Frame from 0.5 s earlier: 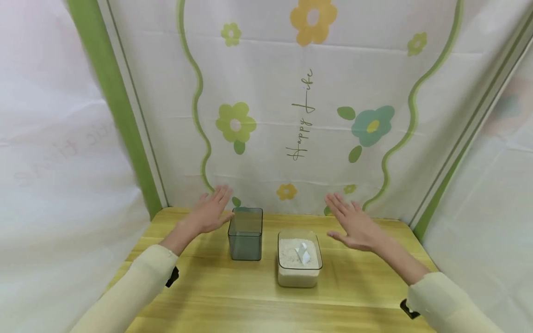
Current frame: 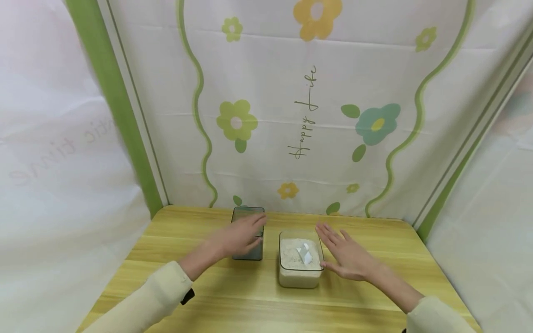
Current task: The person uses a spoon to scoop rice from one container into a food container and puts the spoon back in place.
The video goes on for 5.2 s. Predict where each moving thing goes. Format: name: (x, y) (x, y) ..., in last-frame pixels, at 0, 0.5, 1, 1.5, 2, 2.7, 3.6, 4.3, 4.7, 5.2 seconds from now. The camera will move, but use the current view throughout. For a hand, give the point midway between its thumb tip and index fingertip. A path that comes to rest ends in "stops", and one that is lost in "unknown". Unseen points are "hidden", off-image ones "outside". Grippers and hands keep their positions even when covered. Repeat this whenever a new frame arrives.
white plastic scoop: (305, 253) (305, 253) (303, 248) (301, 243) (306, 248) (306, 244) (289, 248) (288, 243) (287, 240) (283, 238)
left hand: (267, 231) (306, 253) (306, 254) (295, 238) (300, 239) (298, 240) (275, 247) (271, 246) (270, 244) (265, 245)

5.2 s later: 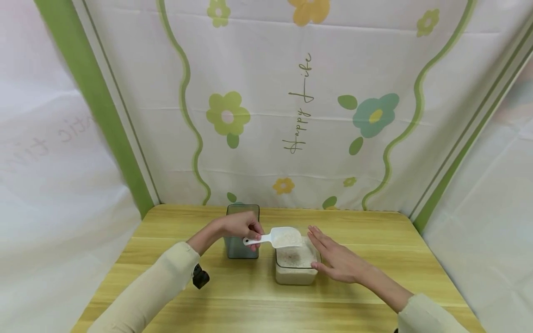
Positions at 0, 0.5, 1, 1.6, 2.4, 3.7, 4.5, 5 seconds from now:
white plastic scoop: (279, 238) (274, 234) (254, 224) (230, 219) (226, 217) (230, 216) (235, 208) (262, 219)
left hand: (260, 245) (255, 243) (234, 236) (211, 232) (207, 229) (212, 225) (213, 219) (240, 229)

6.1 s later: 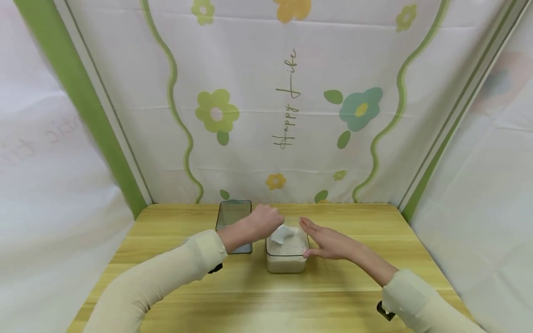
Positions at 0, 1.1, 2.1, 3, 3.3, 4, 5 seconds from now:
white plastic scoop: (281, 234) (283, 235) (277, 236) (268, 223) (260, 219) (232, 211) (223, 211)
left hand: (272, 228) (275, 234) (259, 242) (249, 233) (241, 230) (214, 223) (207, 223)

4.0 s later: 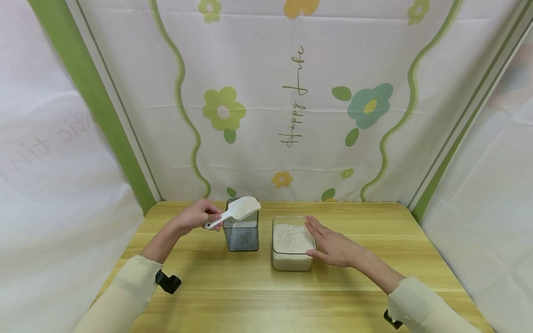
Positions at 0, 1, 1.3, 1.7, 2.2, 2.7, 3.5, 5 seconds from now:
white plastic scoop: (239, 209) (230, 209) (231, 209) (234, 208) (235, 204) (237, 202) (262, 209) (287, 233)
left hand: (221, 221) (214, 221) (215, 221) (217, 220) (216, 221) (215, 220) (243, 220) (283, 231)

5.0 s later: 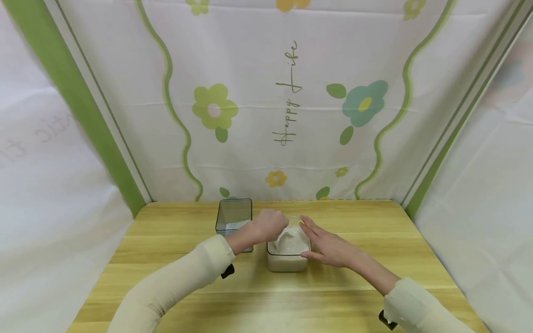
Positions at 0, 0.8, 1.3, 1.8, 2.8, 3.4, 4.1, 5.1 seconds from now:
white plastic scoop: (281, 235) (282, 230) (282, 235) (284, 237) (277, 229) (266, 223) (239, 214) (224, 214)
left hand: (277, 232) (276, 227) (264, 236) (267, 243) (261, 240) (249, 236) (223, 229) (209, 229)

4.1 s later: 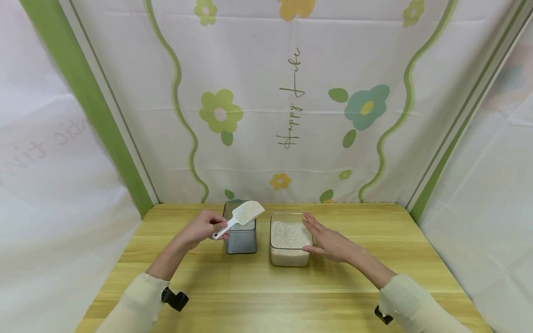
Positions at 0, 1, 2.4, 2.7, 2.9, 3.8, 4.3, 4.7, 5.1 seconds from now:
white plastic scoop: (243, 215) (228, 215) (232, 210) (236, 210) (236, 210) (241, 209) (234, 212) (268, 218) (288, 222)
left hand: (228, 229) (214, 229) (215, 230) (213, 227) (214, 226) (218, 219) (214, 225) (249, 227) (271, 228)

